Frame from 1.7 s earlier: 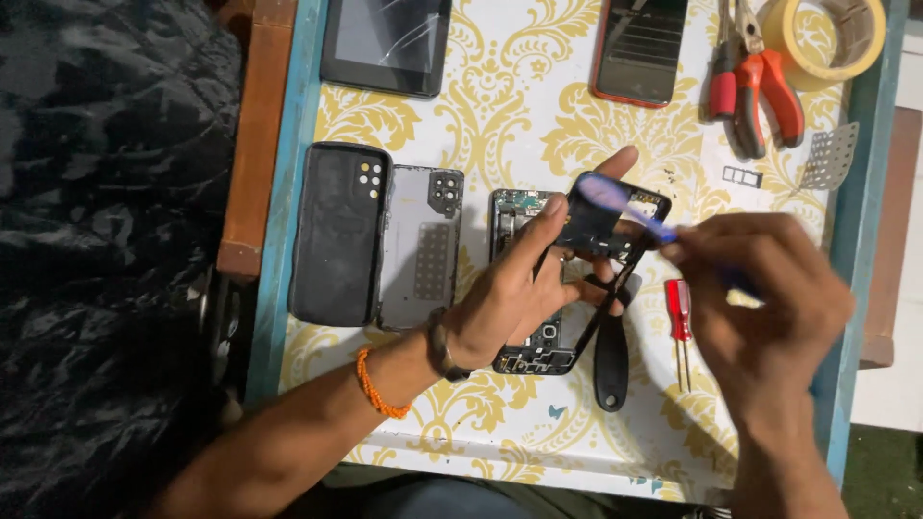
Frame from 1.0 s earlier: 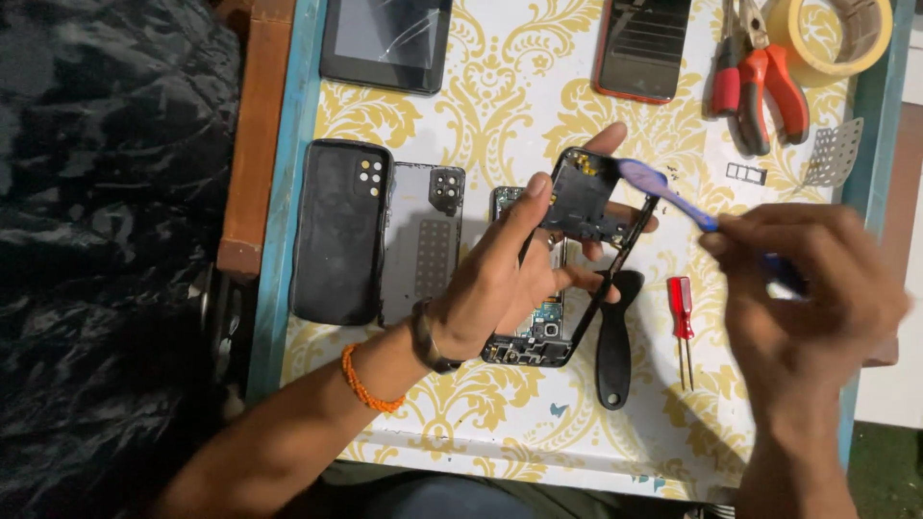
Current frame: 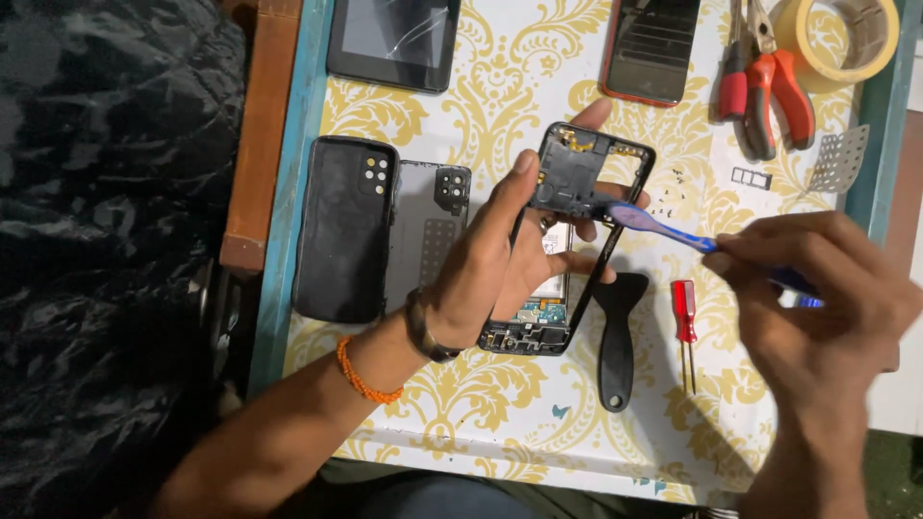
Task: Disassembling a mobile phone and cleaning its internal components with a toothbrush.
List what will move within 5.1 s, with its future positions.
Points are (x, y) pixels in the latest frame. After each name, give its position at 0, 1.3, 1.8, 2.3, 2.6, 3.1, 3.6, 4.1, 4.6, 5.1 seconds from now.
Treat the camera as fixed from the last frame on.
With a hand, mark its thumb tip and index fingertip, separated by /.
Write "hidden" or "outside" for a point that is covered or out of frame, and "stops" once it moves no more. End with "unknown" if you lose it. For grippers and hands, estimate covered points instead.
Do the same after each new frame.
blue toothbrush: (712, 247) (686, 273) (678, 273) (648, 305) (643, 304) (622, 309) (609, 312) (623, 307) (576, 320) (689, 228)
black phone midframe: (567, 241) (558, 241) (549, 226) (543, 219) (537, 217) (536, 215) (528, 211) (520, 204) (527, 208) (589, 273)
left hand: (530, 157)/(603, 110) (526, 163)/(595, 113) (505, 154)/(572, 103) (496, 142)/(564, 97) (491, 138)/(555, 91) (478, 137)/(544, 82) (465, 134)/(532, 76) (451, 120)/(518, 68) (464, 125)/(525, 74) (566, 199)/(625, 156)
right hand: (711, 247)/(725, 248) (709, 274)/(690, 295) (686, 269)/(690, 286) (671, 319)/(650, 319) (647, 314)/(651, 319) (633, 323)/(625, 325) (650, 329)/(612, 327) (644, 315)/(628, 319) (605, 331)/(583, 333) (687, 224)/(709, 241)

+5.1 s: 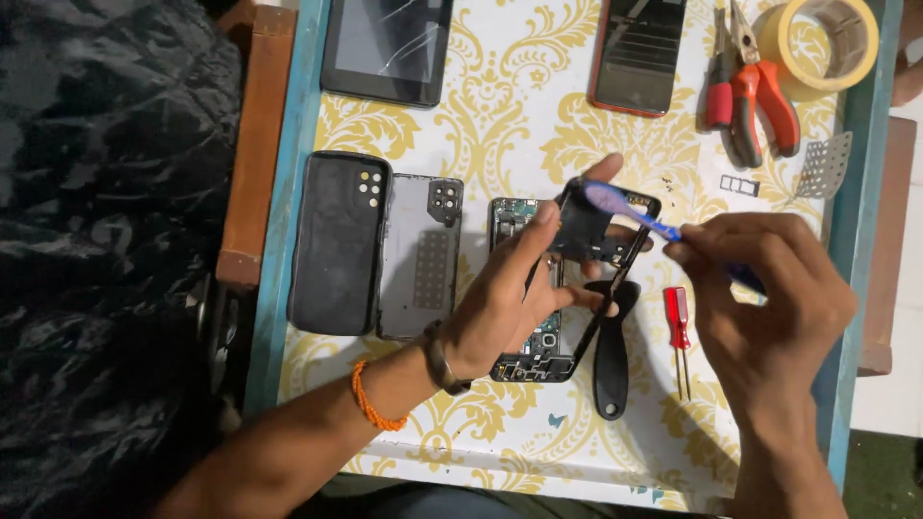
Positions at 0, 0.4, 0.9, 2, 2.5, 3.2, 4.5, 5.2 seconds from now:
blue toothbrush: (675, 235) (698, 237) (681, 237) (676, 226) (667, 225) (700, 226) (689, 235) (658, 244)
black phone midframe: (577, 281) (570, 274) (566, 264) (547, 249) (556, 257) (568, 276) (556, 257) (572, 278)
left hand: (552, 209)/(610, 167) (540, 203)/(605, 153) (523, 185)/(578, 145) (523, 172)/(580, 120) (529, 176)/(599, 140) (554, 197)/(619, 160) (526, 174)/(595, 133) (546, 198)/(623, 160)
right hand: (673, 231)/(694, 247) (697, 233)/(717, 240) (666, 254)/(656, 225) (675, 235)/(654, 215) (662, 232)/(670, 228) (702, 228)/(709, 220) (693, 237)/(699, 236) (662, 246)/(674, 247)

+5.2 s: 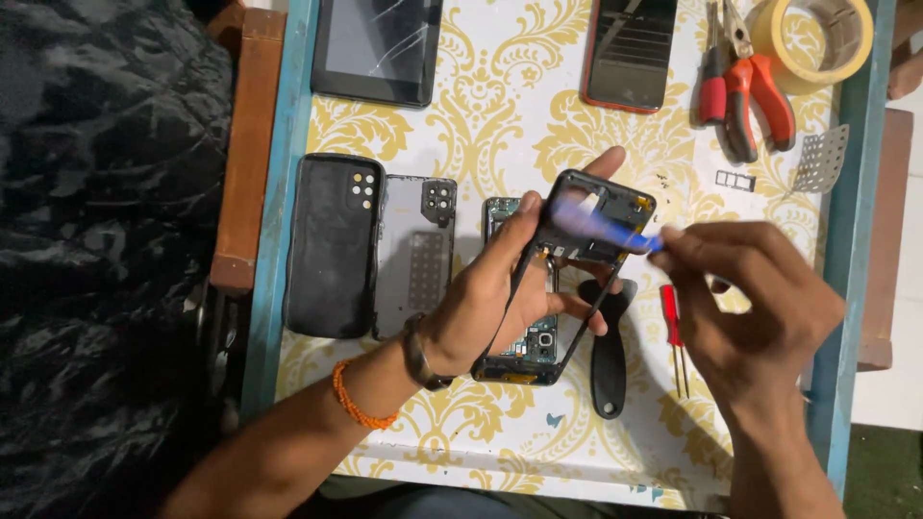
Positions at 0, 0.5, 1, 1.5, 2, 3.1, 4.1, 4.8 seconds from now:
blue toothbrush: (652, 244) (673, 235) (574, 300) (557, 337) (609, 309) (640, 272) (640, 293) (714, 227)
black phone midframe: (564, 278) (570, 284) (529, 243) (512, 226) (484, 208) (504, 227) (521, 237) (560, 283)
left hand: (535, 199)/(615, 159) (549, 208)/(626, 171) (482, 154)/(560, 110) (453, 137)/(524, 93) (411, 121)/(479, 73) (437, 138)/(506, 93) (465, 144)/(532, 107) (520, 186)/(601, 160)
right hand: (656, 245)/(668, 246) (677, 235)/(685, 236) (601, 306)/(588, 302) (591, 337)/(567, 335) (649, 310)/(616, 308) (659, 274)/(644, 280) (694, 297)/(654, 301) (724, 228)/(725, 230)

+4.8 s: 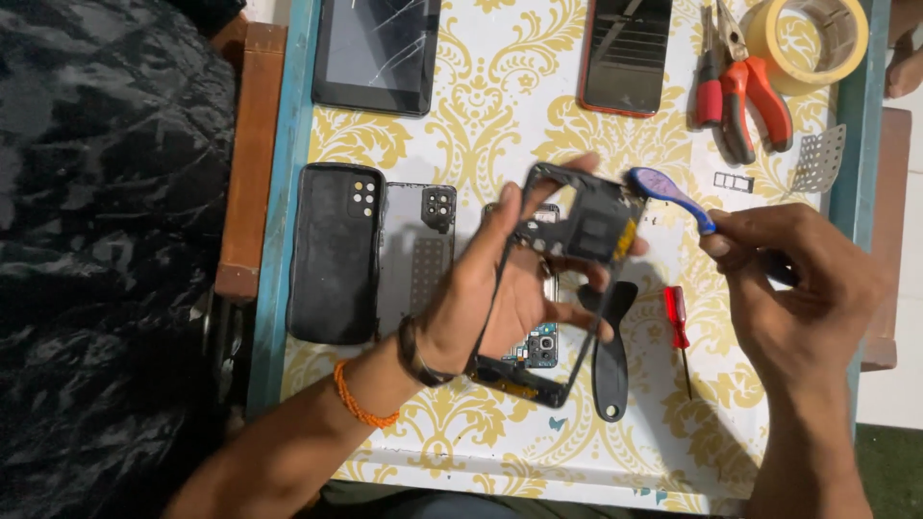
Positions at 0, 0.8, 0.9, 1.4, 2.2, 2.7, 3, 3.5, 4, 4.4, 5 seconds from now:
blue toothbrush: (710, 226) (688, 241) (694, 239) (706, 231) (665, 262) (632, 255) (652, 262) (670, 265) (620, 309) (621, 307) (837, 225)
black phone midframe: (557, 285) (555, 275) (560, 278) (549, 269) (541, 259) (556, 273) (552, 267) (533, 253) (496, 225) (494, 219) (488, 224)
left hand: (514, 191)/(594, 163) (522, 194)/(597, 165) (528, 200)/(598, 168) (514, 191)/(590, 154) (495, 181)/(573, 138) (525, 192)/(594, 159) (513, 187)/(583, 145) (486, 165)/(555, 122) (432, 136)/(499, 92) stops
right hand: (719, 227)/(720, 229) (705, 251)/(694, 248) (710, 259)/(687, 252) (707, 234)/(717, 231) (679, 254)/(677, 261) (642, 259)/(644, 262) (665, 261)/(664, 268) (703, 280)/(678, 279) (631, 312)/(627, 318) (682, 322)/(635, 320) (851, 259)/(842, 232)

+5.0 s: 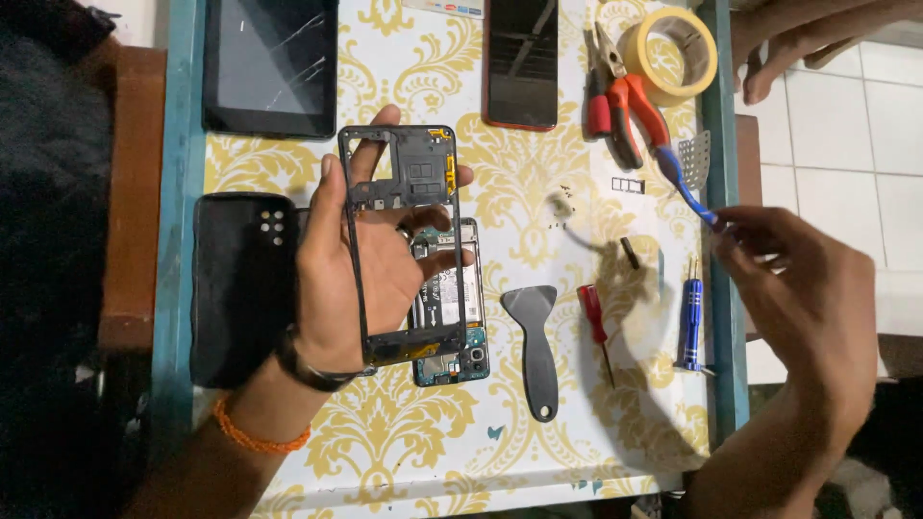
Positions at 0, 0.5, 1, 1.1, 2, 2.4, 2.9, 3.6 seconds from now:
blue toothbrush: (712, 219) (667, 303) stops
black phone midframe: (404, 245) (411, 248) (380, 222) (363, 214) (442, 283) (485, 353) (475, 363) (465, 355)
opened phone body with circuit board: (446, 301) (446, 301) (446, 301) (444, 305) (445, 181) stops
black plastic scraper: (537, 352) (537, 352) (537, 352) (537, 352) (537, 352) (535, 356) (554, 355) (555, 349)
left hand: (330, 162)/(395, 115) (337, 167)/(406, 118) (282, 147)/(359, 87) (254, 138)/(336, 78) (388, 204)/(450, 165) (453, 265)/(487, 262) (463, 329)/(484, 284) (450, 440)/(517, 309)
right hand: (727, 247)/(718, 225) (669, 301)/(681, 301) (493, 362)/(492, 312) (458, 384)/(459, 322) (495, 277)/(487, 198) (533, 368)/(552, 345) (540, 370)/(547, 324) (683, 350)/(695, 337)

